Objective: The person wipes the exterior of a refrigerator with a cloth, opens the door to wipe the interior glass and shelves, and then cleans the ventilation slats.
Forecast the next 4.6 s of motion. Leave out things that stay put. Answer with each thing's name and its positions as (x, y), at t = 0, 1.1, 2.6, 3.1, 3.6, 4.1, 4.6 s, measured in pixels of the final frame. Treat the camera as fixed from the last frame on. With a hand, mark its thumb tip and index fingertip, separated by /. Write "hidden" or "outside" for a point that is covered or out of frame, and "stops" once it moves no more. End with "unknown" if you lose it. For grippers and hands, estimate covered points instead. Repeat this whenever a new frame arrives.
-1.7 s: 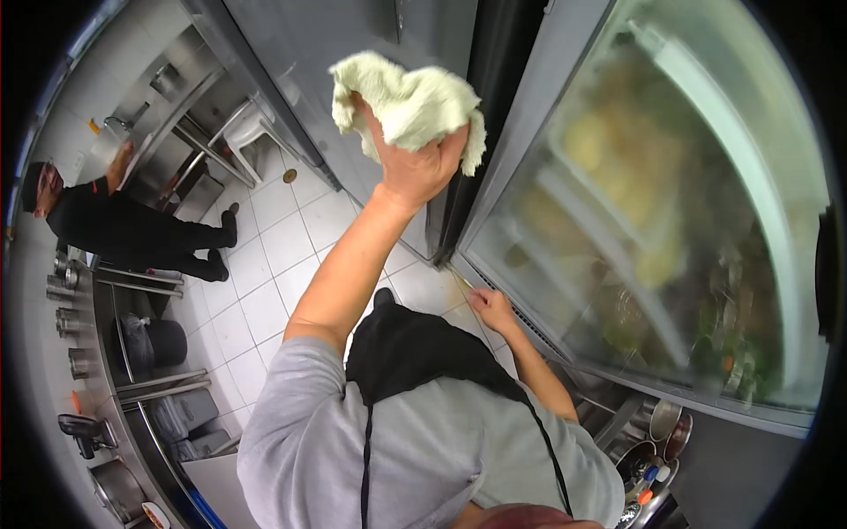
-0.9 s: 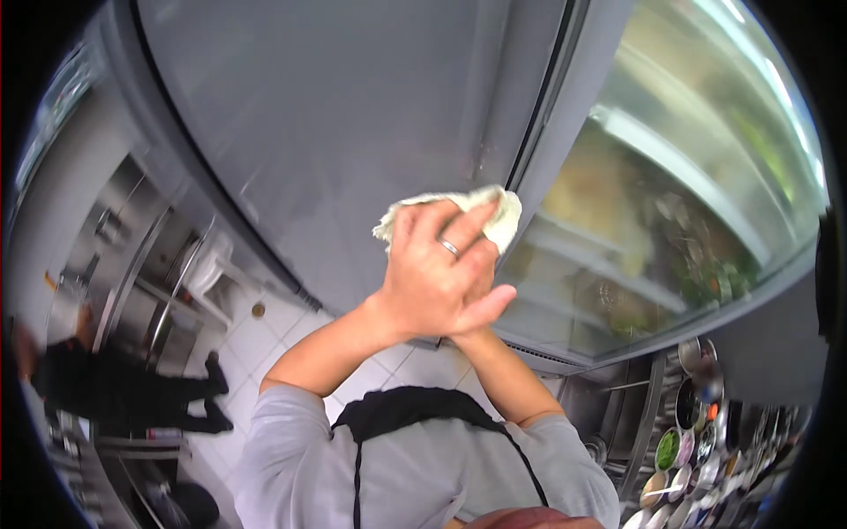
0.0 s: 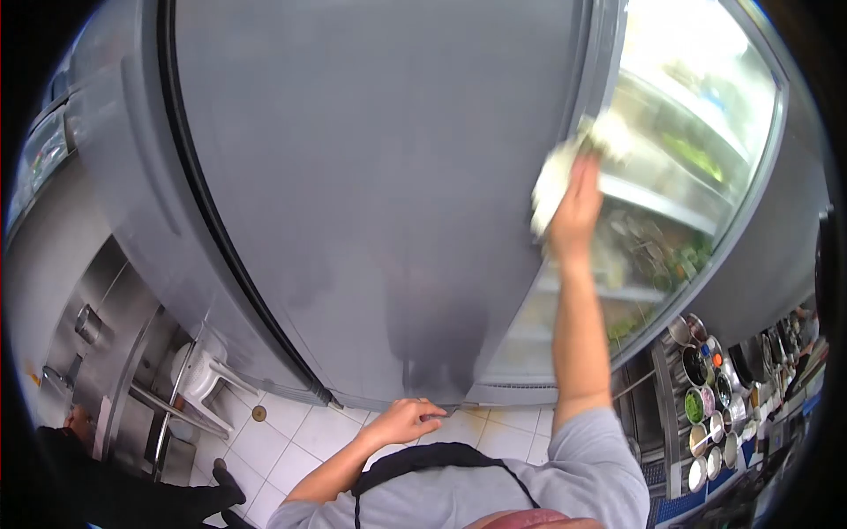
pale green cloth: (566, 172) (436, 312) hidden hidden (434, 361) (461, 376) (470, 397)
left hand: (441, 423)/(444, 413) (425, 385)/(426, 376) unknown
right hand: (576, 164)/(573, 146) (419, 328)/(411, 306) unknown

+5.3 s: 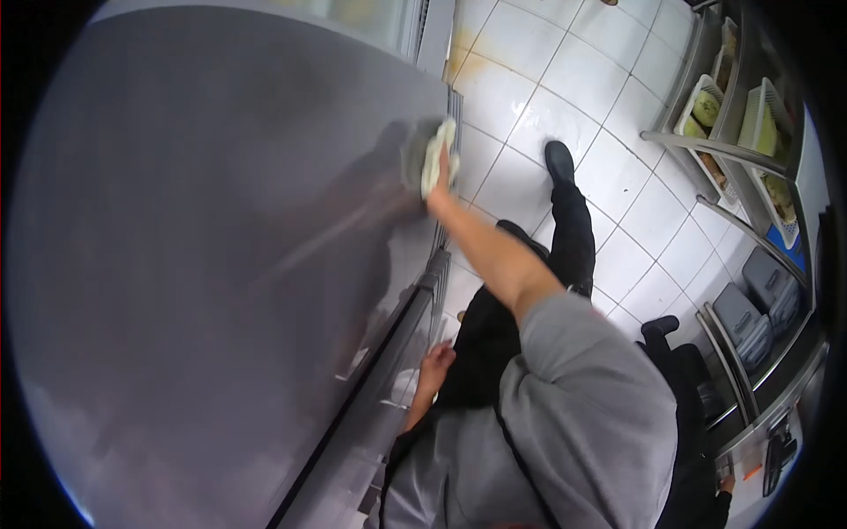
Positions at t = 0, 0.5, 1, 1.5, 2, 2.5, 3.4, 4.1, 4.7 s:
pale green cloth: (439, 159) (440, 104) (445, 117) outside outside hidden hidden hidden hidden
left hand: (453, 351)/(450, 340) (455, 358)/(452, 348) (498, 255)/(492, 247) (550, 59)/(550, 63) unknown
right hand: (443, 162)/(432, 160) (437, 103)/(432, 105) (455, 92)/(423, 95) unknown

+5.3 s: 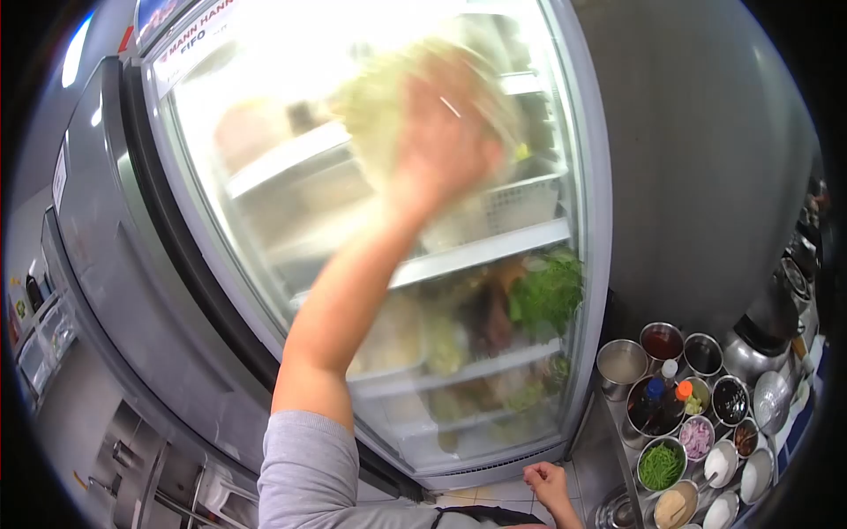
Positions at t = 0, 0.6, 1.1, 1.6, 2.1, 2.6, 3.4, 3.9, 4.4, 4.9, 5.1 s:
pale green cloth: (423, 119) (499, 161) (496, 176) (543, 211) (571, 234) (492, 339) (364, 273) (324, 320) (381, 408) (411, 424) (417, 395)
left hand: (484, 143)/(480, 94) (537, 162)/(522, 115) (498, 145)/(506, 135) (436, 466)/(447, 453) (452, 500)/(459, 489) (456, 507)/(466, 493) (366, 501)/(380, 498) (362, 502)/(376, 501) stops
right hand: (527, 472)/(526, 473) (541, 446)/(543, 438) (492, 146)/(520, 116) (517, 97)/(541, 54) (547, 245)/(561, 212) (463, 359)/(465, 335) (338, 248)/(314, 213) (300, 339)/(300, 309) (357, 409)/(364, 396) (401, 416)/(419, 403) (411, 390)/(422, 370)

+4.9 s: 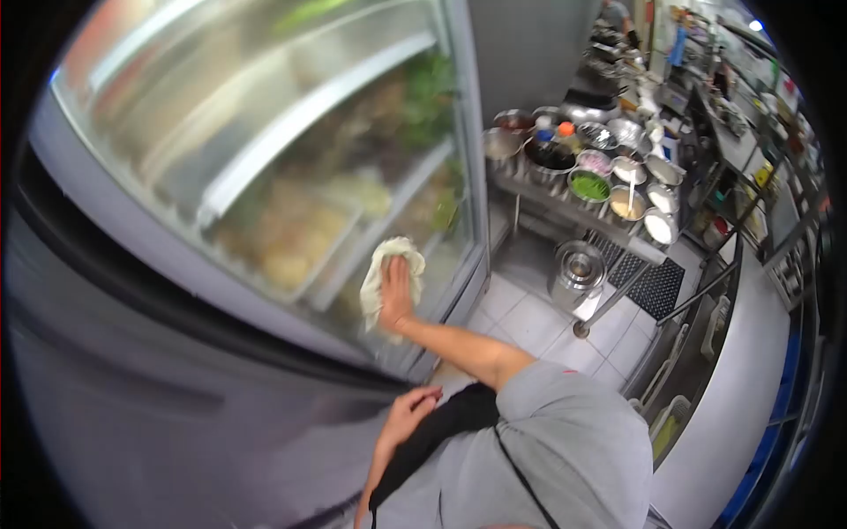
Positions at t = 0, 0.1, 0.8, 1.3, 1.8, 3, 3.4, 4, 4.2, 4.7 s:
pale green cloth: (393, 284) (382, 244) (445, 200) (459, 212) (425, 304) (406, 350) (388, 349) (394, 374) (408, 353) (401, 301)
left hand: (434, 401)/(438, 389) (437, 400)/(442, 389) (449, 364)/(451, 355) (464, 344)/(463, 338) (458, 358)/(457, 356) (446, 446)/(447, 445) (446, 448)/(445, 445) (431, 443)/(430, 438) (425, 450)/(423, 445) (418, 419)/(415, 409)
right hand: (376, 291)/(387, 255) (368, 250)/(372, 210) (429, 185)/(450, 177) (452, 194)/(469, 194) (439, 278)/(438, 279) (409, 325)/(421, 326) (385, 331)/(399, 321) (400, 359)/(399, 360) (402, 346)/(406, 347) (368, 316)/(392, 282)

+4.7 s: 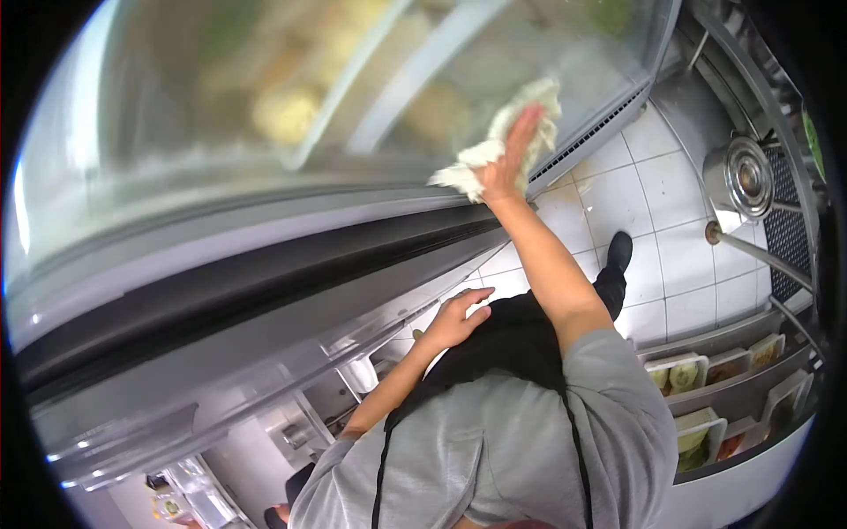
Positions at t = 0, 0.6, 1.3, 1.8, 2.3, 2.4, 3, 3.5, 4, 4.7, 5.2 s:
pale green cloth: (510, 143) (361, 169) (585, 113) (506, 94) (609, 153) (633, 202) (736, 504) hidden hidden hidden hidden
left hand: (488, 308)/(491, 289) (248, 435)/(153, 373) (61, 307)/(71, 332) (75, 398)/(70, 415) outside outside unknown
right hand: (451, 156)/(498, 109) (337, 214)/(293, 219) (574, 123)/(552, 110) (485, 121)/(456, 116) (597, 155)/(602, 114) (642, 195)/(632, 153) unknown

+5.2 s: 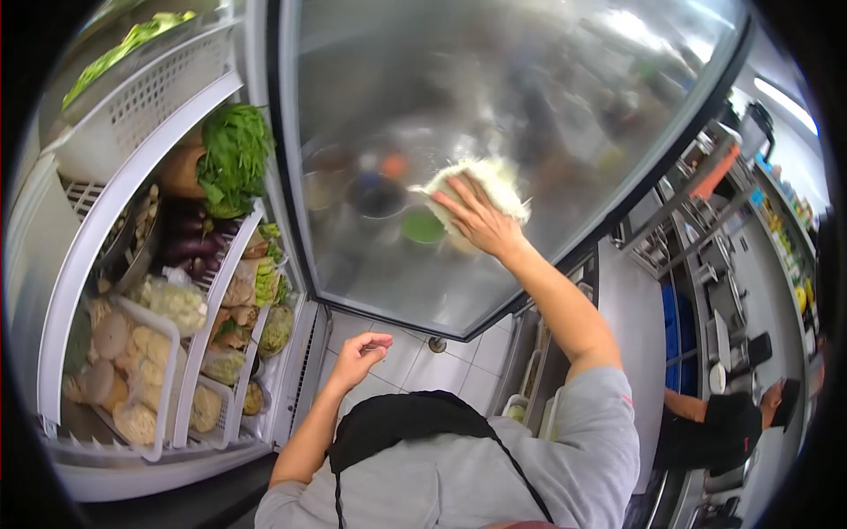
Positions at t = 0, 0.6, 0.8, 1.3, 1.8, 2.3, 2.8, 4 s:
pale green cloth: (476, 196) (402, 217) (413, 118) (359, 237) (360, 249) (393, 238) (398, 242) (549, 209)
glass refrigerator door: (496, 112) (478, 144) (450, 148) (450, 148) (450, 148) (450, 148) (437, 172) (527, 141)
left hand: (384, 350)/(390, 339) (352, 391)/(351, 384) (340, 420)/(338, 414) (337, 441)/(334, 437) (374, 236)/(358, 232) (394, 228)/(370, 234) (412, 228)/(376, 234) (553, 235)/(578, 213)
right hand: (452, 222)/(436, 194) (392, 230)/(371, 217) (389, 129)/(375, 96) (358, 258)/(336, 248) (354, 262)/(347, 253) (492, 385)/(490, 383) (485, 404)/(488, 402) (494, 413)/(495, 412)

